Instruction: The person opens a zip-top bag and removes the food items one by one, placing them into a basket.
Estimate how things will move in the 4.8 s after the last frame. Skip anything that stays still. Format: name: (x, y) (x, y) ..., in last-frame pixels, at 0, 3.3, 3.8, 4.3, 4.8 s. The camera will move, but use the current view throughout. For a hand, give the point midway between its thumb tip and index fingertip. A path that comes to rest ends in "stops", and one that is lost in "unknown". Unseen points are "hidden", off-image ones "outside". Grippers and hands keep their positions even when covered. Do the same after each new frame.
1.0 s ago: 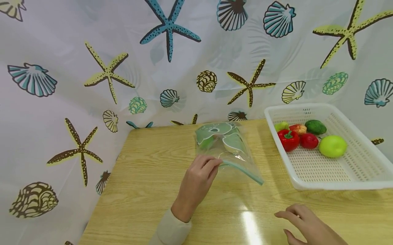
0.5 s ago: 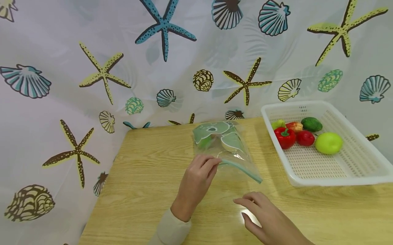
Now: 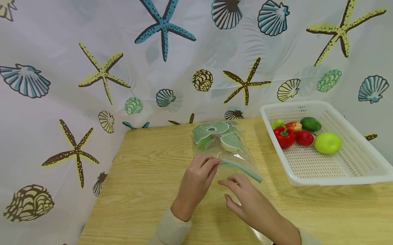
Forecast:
pale yellow pear: hidden hidden hidden (222, 151) (227, 165)

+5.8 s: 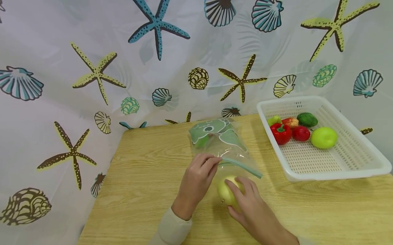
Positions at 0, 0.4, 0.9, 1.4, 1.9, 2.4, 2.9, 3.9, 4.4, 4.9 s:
pale yellow pear: (231, 190) (243, 201) (264, 200) (295, 186) (314, 168) (314, 149) (304, 141) (292, 156) (292, 160) (292, 161)
right hand: (227, 191) (239, 200) (259, 199) (290, 181) (309, 162) (309, 143) (300, 134) (285, 150) (286, 152) (289, 146)

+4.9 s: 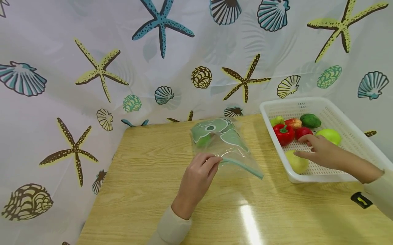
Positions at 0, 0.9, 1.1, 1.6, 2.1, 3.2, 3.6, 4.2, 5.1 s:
right hand: (292, 147) (292, 171) (282, 184) (259, 203) (232, 193) unknown

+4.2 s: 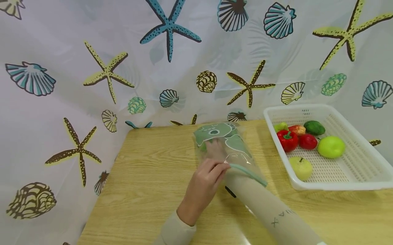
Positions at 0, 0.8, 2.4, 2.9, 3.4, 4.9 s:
bumpy green custard apple: (207, 142) hidden hidden (224, 158) (229, 169) (255, 205)

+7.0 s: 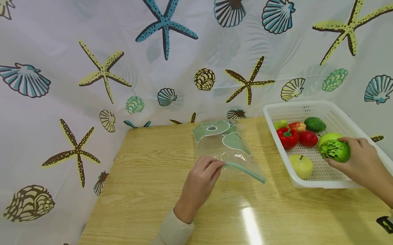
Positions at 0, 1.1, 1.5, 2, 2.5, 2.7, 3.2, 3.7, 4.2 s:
bumpy green custard apple: (335, 151) (319, 155) (319, 155) (322, 159) stops
right hand: (329, 150) (312, 154) (312, 154) (316, 150) (317, 151) (316, 153) (296, 169) (267, 191) (247, 201)

